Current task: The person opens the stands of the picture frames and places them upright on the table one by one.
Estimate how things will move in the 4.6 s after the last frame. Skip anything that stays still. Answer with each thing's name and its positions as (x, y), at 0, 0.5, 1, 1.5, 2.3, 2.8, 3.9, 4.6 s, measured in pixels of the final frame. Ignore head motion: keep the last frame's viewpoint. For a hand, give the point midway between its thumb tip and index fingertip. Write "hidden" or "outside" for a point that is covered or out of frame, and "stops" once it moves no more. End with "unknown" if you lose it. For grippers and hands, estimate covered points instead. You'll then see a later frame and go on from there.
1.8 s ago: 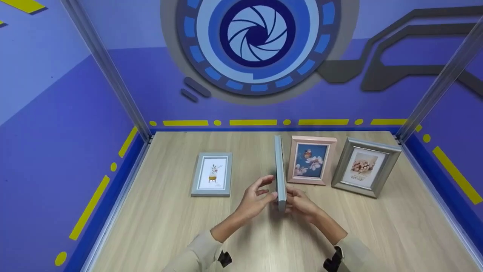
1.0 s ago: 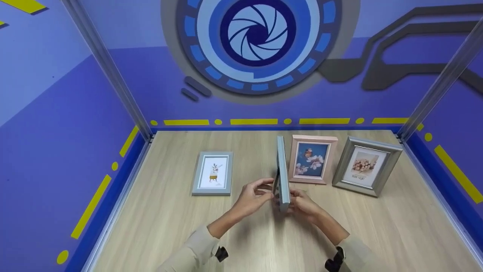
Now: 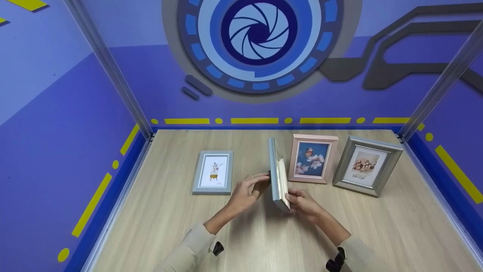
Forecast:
gold picture frame with flower photo: (278, 175) (273, 175) (266, 174) (261, 165) (263, 159) stops
left hand: (266, 186) (266, 185) (251, 187) (245, 177) (247, 169) (247, 168) (212, 177) (203, 181)
right hand: (285, 195) (286, 192) (287, 184) (285, 175) (283, 172) (283, 172) (258, 195) (231, 188)

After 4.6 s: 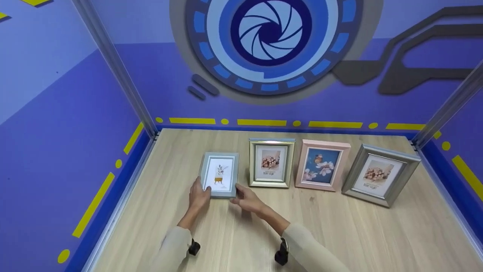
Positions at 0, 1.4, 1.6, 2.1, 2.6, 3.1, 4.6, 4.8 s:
light blue picture frame with plant print: (220, 175) (222, 182) (224, 183) (228, 188) (254, 191) (279, 191) (291, 193) (290, 194)
left hand: (207, 184) (207, 196) (209, 199) (214, 203) (239, 207) (269, 208) (286, 214) (286, 214)
right hand: (236, 193) (247, 191) (247, 191) (250, 199) (273, 199) (289, 198) (288, 203) (288, 203)

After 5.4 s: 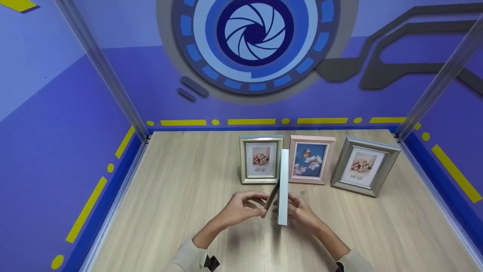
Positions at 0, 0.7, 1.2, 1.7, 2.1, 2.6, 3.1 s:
light blue picture frame with plant print: (284, 187) (286, 189) (278, 195) (271, 191) (261, 188) (251, 185) hidden
left hand: (269, 206) (264, 200) (270, 203) (257, 200) (243, 197) (234, 194) unknown
right hand: (282, 199) (285, 200) (287, 198) (287, 195) (283, 193) (274, 189) unknown

